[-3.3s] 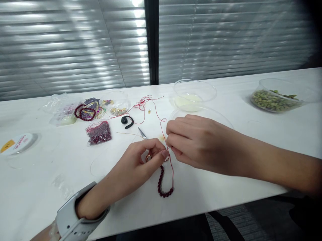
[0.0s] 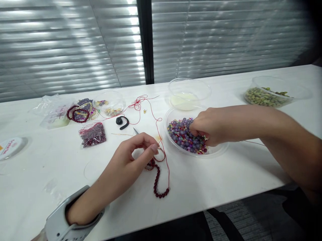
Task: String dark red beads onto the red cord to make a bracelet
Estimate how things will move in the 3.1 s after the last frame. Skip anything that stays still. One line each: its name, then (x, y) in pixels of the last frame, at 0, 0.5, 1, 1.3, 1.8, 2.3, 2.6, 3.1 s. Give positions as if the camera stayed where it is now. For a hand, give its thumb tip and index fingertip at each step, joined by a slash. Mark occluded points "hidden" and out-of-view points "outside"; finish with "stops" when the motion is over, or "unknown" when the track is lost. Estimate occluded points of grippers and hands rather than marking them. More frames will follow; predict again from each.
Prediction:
dark red bead: hidden hidden (184, 132) (171, 136) (164, 138) (161, 137) (161, 138) (163, 141)
right hand: (208, 137)/(213, 138) (208, 133)/(207, 139) (191, 130)/(182, 135) (177, 136)/(169, 135) (169, 139)/(164, 136) (166, 139)/(167, 132) (166, 140)/(166, 131) (168, 142)/(166, 136)

